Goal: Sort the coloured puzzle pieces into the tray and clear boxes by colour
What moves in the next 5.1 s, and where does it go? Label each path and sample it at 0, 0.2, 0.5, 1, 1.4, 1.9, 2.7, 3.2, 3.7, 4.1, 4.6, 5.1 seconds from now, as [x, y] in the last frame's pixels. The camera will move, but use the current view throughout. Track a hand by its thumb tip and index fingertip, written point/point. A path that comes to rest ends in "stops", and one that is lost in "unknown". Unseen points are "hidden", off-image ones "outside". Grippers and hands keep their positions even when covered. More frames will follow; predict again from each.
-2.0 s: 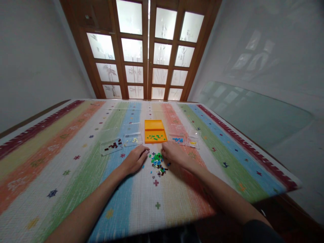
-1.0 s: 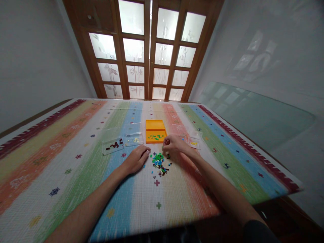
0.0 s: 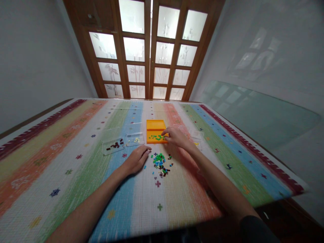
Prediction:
small green puzzle piece: [152, 157] [152, 157] [151, 156] [164, 135] hidden hidden hidden hidden hidden hidden hidden hidden
small green puzzle piece: hidden hidden hidden hidden hidden hidden [161, 157] [161, 154] [164, 138] [165, 138] hidden hidden
right hand: [166, 138]/[161, 137] [156, 153]/[153, 151] [152, 156]/[152, 157] [164, 137]/[162, 134] [167, 137]/[161, 136] [160, 160]/[156, 155] [163, 158]/[161, 159] [163, 154]/[161, 154] [166, 139]/[164, 138] [167, 140]/[164, 140] [168, 163]/[165, 163] [166, 162]/[165, 162]

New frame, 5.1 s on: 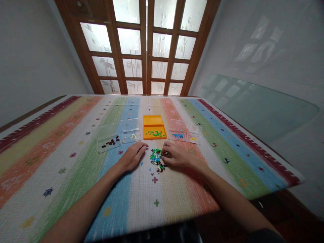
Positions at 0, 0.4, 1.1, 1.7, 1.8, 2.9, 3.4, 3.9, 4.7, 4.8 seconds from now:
small blue puzzle piece: hidden hidden hidden [156, 158] [157, 158] [183, 132] hidden hidden hidden hidden
right hand: [164, 158]/[163, 158] [162, 161]/[158, 161] [159, 161]/[157, 161] [159, 160]/[158, 160] [159, 159]/[158, 160] [184, 132]/[181, 131] [170, 141]/[169, 141] [159, 159]/[156, 158] [161, 160]/[159, 158] [161, 159]/[159, 158]

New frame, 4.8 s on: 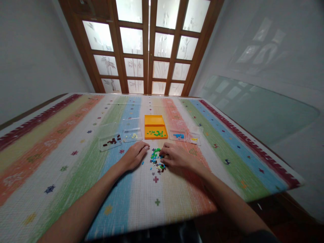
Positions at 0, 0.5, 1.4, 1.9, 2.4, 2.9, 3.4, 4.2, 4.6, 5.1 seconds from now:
small blue puzzle piece: hidden hidden hidden [158, 158] [168, 143] [161, 154] [167, 143] [181, 132] [181, 134] hidden
right hand: [162, 159]/[160, 158] [160, 159]/[158, 160] [161, 159]/[159, 161] [160, 157]/[160, 159] [168, 143]/[167, 144] [162, 155]/[161, 157] [168, 144]/[167, 145] [184, 133]/[179, 133] [182, 134]/[179, 134] [162, 160]/[161, 161]

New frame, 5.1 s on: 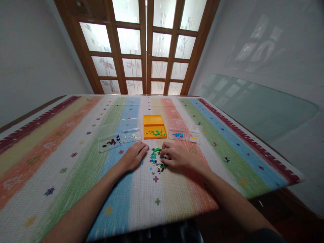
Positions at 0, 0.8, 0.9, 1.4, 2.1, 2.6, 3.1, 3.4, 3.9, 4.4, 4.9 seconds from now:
small blue puzzle piece: [161, 159] [180, 133] [180, 134] hidden hidden hidden hidden hidden hidden hidden hidden
small yellow puzzle piece: hidden hidden hidden hidden hidden hidden hidden hidden hidden [158, 167] [157, 158]
left hand: [148, 148]/[149, 153] [148, 148]/[148, 153] [148, 148]/[149, 153] [148, 148]/[149, 153] [148, 149]/[149, 153] [148, 149]/[149, 154] [148, 149]/[149, 153] [149, 151]/[149, 155] [149, 151]/[150, 153] [149, 150]/[150, 152] [150, 156]/[150, 157]
right hand: [162, 160]/[161, 161] [181, 134]/[179, 134] [183, 134]/[180, 134] [175, 142]/[171, 142] [159, 152]/[157, 150] [165, 150]/[158, 150] [173, 159]/[167, 152] [171, 158]/[165, 155] [162, 168]/[158, 172] [161, 169]/[158, 170] [159, 158]/[158, 160]

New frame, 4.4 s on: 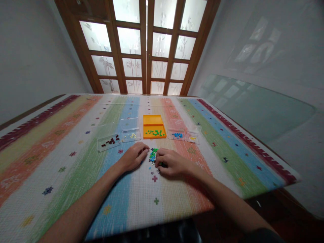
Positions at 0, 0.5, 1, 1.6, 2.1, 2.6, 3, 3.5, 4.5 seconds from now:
small yellow puzzle piece: [157, 167] [157, 157] [154, 153] [153, 153] [154, 153] [184, 132] [192, 134] hidden hidden
left hand: [148, 150]/[149, 152] [150, 156]/[150, 157] [151, 153]/[151, 155] [155, 154]/[152, 157] [155, 154]/[153, 158] [146, 144]/[146, 152] [146, 145]/[145, 154] [146, 147]/[147, 150] [151, 161]/[151, 162]
right hand: [160, 168]/[157, 170] [158, 158]/[158, 159] [156, 155]/[155, 156] [156, 156]/[151, 155] [157, 158]/[152, 159] [184, 133]/[183, 135] [195, 135]/[191, 136] [187, 135]/[181, 136] [169, 150]/[166, 152]

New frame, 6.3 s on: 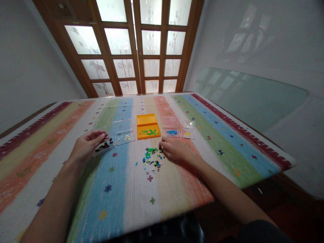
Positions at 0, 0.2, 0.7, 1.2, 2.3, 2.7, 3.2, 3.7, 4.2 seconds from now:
small dark red puzzle piece: [107, 134] [101, 138] hidden hidden hidden hidden hidden hidden hidden
left hand: [107, 135]/[104, 134] [102, 137]/[101, 135] [101, 137]/[104, 136] [142, 164]/[147, 166] [148, 168]/[153, 166] [143, 170]/[152, 164] [152, 171]/[152, 166] [153, 171]/[152, 168] [151, 167]/[153, 170]

